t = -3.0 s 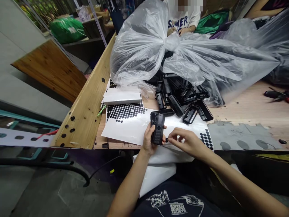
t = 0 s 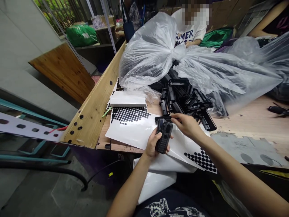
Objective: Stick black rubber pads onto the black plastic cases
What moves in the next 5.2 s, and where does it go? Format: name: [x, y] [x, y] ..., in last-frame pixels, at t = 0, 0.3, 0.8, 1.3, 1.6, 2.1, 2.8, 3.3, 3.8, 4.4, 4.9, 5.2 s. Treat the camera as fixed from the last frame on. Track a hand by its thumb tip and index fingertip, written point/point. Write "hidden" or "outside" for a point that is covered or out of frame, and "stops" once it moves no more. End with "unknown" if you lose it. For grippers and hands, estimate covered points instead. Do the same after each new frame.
stack of black plastic cases: [163, 135] [163, 133] [161, 133] [165, 128] [161, 130] [160, 130] [160, 130] [160, 130] [157, 130] [161, 131] stops
black plastic case: [164, 118] [176, 120] [185, 132] [172, 139] [167, 137] [167, 136] [167, 137] [167, 137] [161, 134] [165, 138] stops
right hand: [171, 120]/[170, 119] [177, 123]/[178, 122] [191, 129]/[187, 134] [170, 123]/[172, 125] [204, 132]/[203, 134] [209, 138]/[213, 141] [170, 135]/[171, 139] [168, 134]/[170, 139] [167, 145]/[167, 147] [173, 128]/[173, 130] stops

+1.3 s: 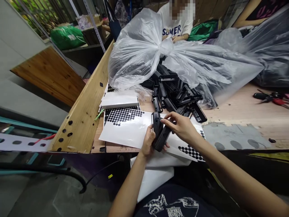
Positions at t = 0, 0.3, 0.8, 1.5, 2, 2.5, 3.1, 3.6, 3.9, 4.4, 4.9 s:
stack of black plastic cases: [157, 125] [153, 127] [153, 128] [152, 128] [152, 128] [150, 128] [153, 128] stops
black plastic case: [163, 136] [159, 134] [159, 133] [159, 134] [159, 134] [153, 132] [157, 135] stops
left hand: [156, 131]/[157, 127] [157, 131]/[155, 126] [156, 130]/[154, 126] [156, 130]/[154, 126] [156, 130]/[154, 126] [149, 128]/[153, 129] [153, 131]/[155, 127] stops
right hand: [160, 120]/[163, 121] [195, 125]/[194, 127] [200, 130]/[204, 132] [161, 131]/[163, 135] [159, 131]/[162, 135] [161, 142]/[161, 143] [163, 124]/[164, 126] [162, 124]/[163, 126] [162, 124]/[163, 126] [162, 125]/[163, 126] [164, 125]/[163, 119]

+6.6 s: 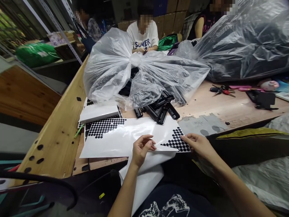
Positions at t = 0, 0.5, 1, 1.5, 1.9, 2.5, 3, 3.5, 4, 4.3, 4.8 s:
black plastic case: [162, 115] [162, 115] [159, 116] [148, 137] [146, 137] [134, 136] [136, 137] stops
white sheet of black rubber pads: [135, 137] [133, 136] [129, 136] stops
left hand: [152, 141]/[153, 137] [150, 138]/[151, 135] [144, 138]/[146, 135] [140, 137]/[150, 136] [150, 142]/[148, 130] [135, 133]/[140, 130] [136, 135]/[144, 136] [137, 135]/[144, 132] [136, 135]/[143, 135] [136, 135]/[143, 131] [137, 135]/[144, 132]
right hand: [179, 137]/[183, 142] [172, 122]/[174, 126] [159, 126]/[160, 122] [153, 122]/[152, 128] [153, 132]/[151, 123] [160, 136]/[159, 137] [148, 135]/[153, 136] [138, 134]/[143, 136] [137, 135]/[143, 136] [136, 135]/[142, 136] [138, 136]/[143, 134]

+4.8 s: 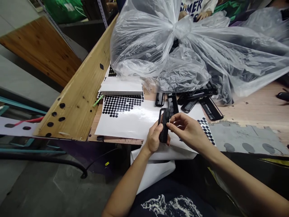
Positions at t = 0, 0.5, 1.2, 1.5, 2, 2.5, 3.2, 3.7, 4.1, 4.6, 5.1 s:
black plastic case: [164, 125] [153, 120] [166, 127] [166, 128] [166, 128] [166, 129] [169, 129] [159, 122] stops
black plastic case: [173, 105] [173, 105] [173, 105] [173, 105] [173, 105] [173, 105] [173, 105] [179, 115] [177, 146] [169, 134] [169, 126]
left hand: [163, 123]/[169, 122] [149, 119]/[158, 122] [163, 124]/[170, 127] [163, 124]/[170, 128] [163, 124]/[171, 125] [164, 125]/[172, 120] [172, 130]/[172, 131] [161, 121]/[164, 121] [154, 118]/[168, 125] [151, 118]/[165, 124] [167, 126]/[168, 124]
right hand: [166, 125]/[171, 124] [163, 130]/[163, 132] [176, 115]/[177, 118] [175, 116]/[176, 118] [173, 116]/[175, 118] [174, 116]/[175, 118] [175, 108]/[171, 114] [180, 123]/[174, 118] [189, 153]/[171, 137] [179, 133]/[169, 122] [205, 117]/[203, 117]

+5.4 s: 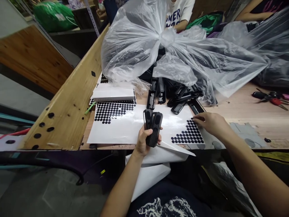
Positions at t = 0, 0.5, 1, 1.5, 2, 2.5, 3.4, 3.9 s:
black plastic case: [148, 122] [147, 123] [148, 123] [148, 123] [148, 123] [138, 122] [152, 124] [152, 124]
black plastic case: [154, 130] [153, 128] [155, 128] [154, 129] [154, 129] [140, 125] [157, 132] [156, 132]
left hand: [153, 129]/[156, 127] [153, 126]/[156, 125] [155, 126]/[156, 126] [156, 127]/[156, 126] [155, 127]/[156, 125] [137, 123]/[144, 122] [155, 128]/[157, 126] [156, 128]/[157, 126]
right hand: [193, 119]/[193, 120] [187, 117]/[191, 121] [159, 127]/[161, 131] [157, 127]/[161, 131] [157, 125]/[163, 123] [153, 137]/[152, 138] [168, 120]/[169, 122] [166, 121]/[168, 122]

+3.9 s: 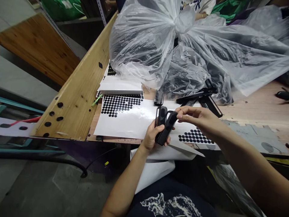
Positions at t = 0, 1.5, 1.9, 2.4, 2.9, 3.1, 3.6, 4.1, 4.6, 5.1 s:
black plastic case: [160, 119] [161, 121] [162, 119] [157, 120] [153, 119] stops
black plastic case: [166, 128] [167, 129] [167, 129] [163, 124] [161, 121] [160, 121] [159, 121] [158, 122] stops
black plastic case: [211, 106] [211, 106] [211, 106] [214, 112] [169, 125] [169, 124] [170, 124] [163, 125] stops
left hand: [165, 125]/[166, 123] [166, 125]/[166, 123] [167, 127]/[167, 124] [164, 121]/[163, 121] [166, 124]/[160, 118] [169, 126]/[160, 117] [160, 119]/[160, 116] [160, 120]/[161, 118] stops
right hand: [177, 117]/[179, 118] [175, 117]/[177, 118] [178, 112]/[176, 107] [212, 115]/[211, 112] [170, 129]/[168, 123] [175, 128]/[170, 126] [174, 121]/[170, 119] [195, 118]/[194, 119] [195, 118]/[200, 121] [165, 123]/[168, 127]

